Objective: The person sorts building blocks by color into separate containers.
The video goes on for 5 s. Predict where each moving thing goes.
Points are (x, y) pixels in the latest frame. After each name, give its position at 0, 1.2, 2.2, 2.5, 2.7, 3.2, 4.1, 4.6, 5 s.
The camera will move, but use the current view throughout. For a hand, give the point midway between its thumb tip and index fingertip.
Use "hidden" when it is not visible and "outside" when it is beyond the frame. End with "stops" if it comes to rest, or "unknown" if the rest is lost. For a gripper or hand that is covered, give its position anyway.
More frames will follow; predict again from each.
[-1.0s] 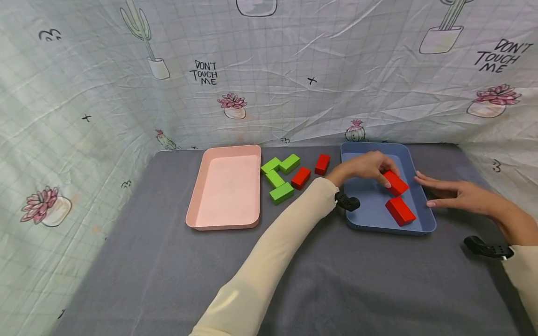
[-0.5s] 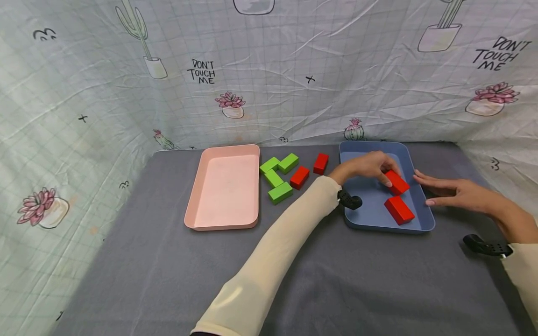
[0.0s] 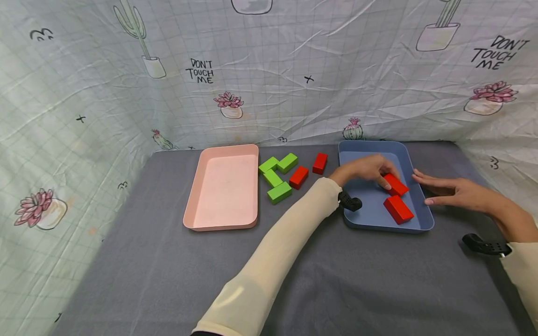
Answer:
left hand: (394, 184) (375, 172) (333, 169) (328, 166) (326, 164) (322, 161) (324, 171) stops

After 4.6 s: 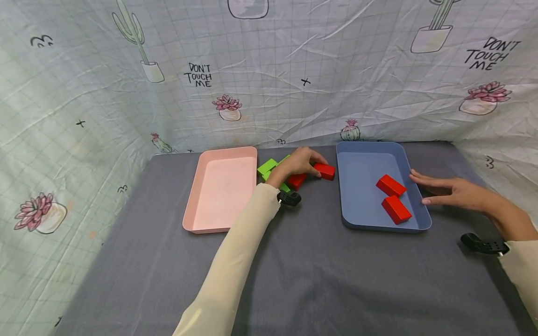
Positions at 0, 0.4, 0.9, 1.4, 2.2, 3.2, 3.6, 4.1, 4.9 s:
red block: (324, 172) (324, 170) (327, 169) (328, 168) (330, 166) (338, 171) (342, 170) (345, 170) (351, 174)
left hand: (324, 171) (324, 170) (327, 169) (328, 167) (331, 166) (338, 171) (342, 170) (345, 169) (351, 173)

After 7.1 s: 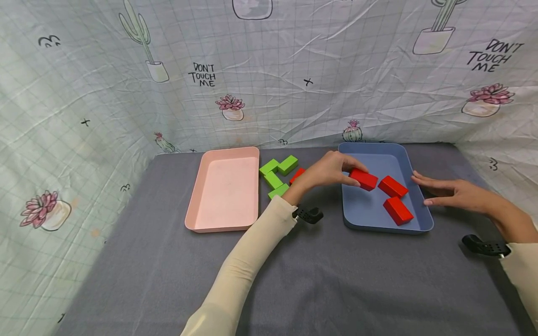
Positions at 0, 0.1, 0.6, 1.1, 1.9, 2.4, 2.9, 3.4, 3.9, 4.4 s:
red block: (362, 179) (363, 180) (365, 183) (367, 184) (371, 187) (370, 188) (368, 190) (371, 192) stops
left hand: (362, 179) (364, 180) (365, 183) (367, 183) (371, 189) stops

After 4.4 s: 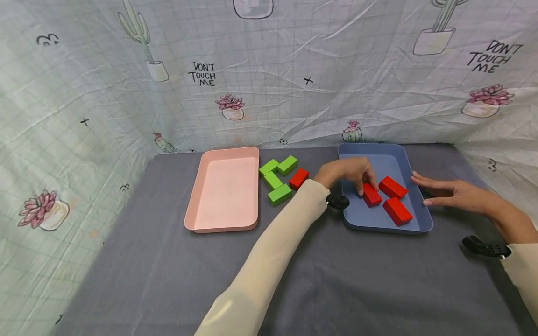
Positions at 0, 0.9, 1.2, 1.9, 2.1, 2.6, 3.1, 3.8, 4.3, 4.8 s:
red block: (298, 178) (298, 178) (298, 178) (298, 178) (298, 178) (301, 177) (306, 180) (311, 188) (317, 187) (319, 185)
left hand: (370, 193) (363, 178) (349, 168) (312, 166) (306, 168) (301, 173) (304, 183) (307, 188) (313, 186) (318, 185)

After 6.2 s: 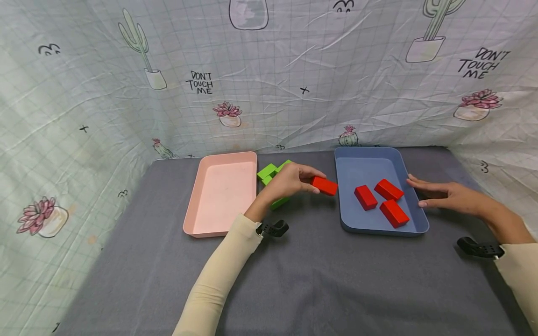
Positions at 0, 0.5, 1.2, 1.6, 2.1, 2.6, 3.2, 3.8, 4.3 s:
red block: (324, 186) (325, 184) (328, 184) (330, 185) (334, 184) (339, 184) (345, 182) (349, 180) (353, 181)
left hand: (321, 186) (321, 185) (324, 185) (326, 185) (332, 184) (337, 184) (342, 182) (347, 180) (350, 180)

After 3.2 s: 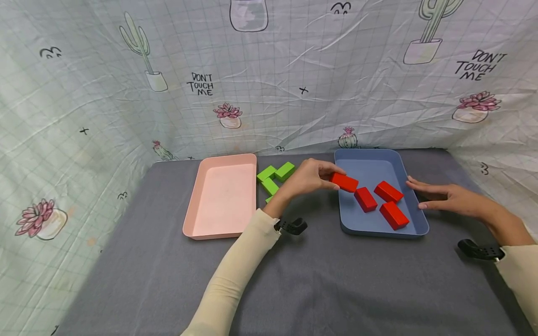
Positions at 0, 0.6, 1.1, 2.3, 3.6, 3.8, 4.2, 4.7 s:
red block: (345, 182) (348, 181) (353, 182) (354, 178) (360, 176) (361, 176) stops
left hand: (341, 183) (346, 181) (350, 181) (351, 176) (359, 174) stops

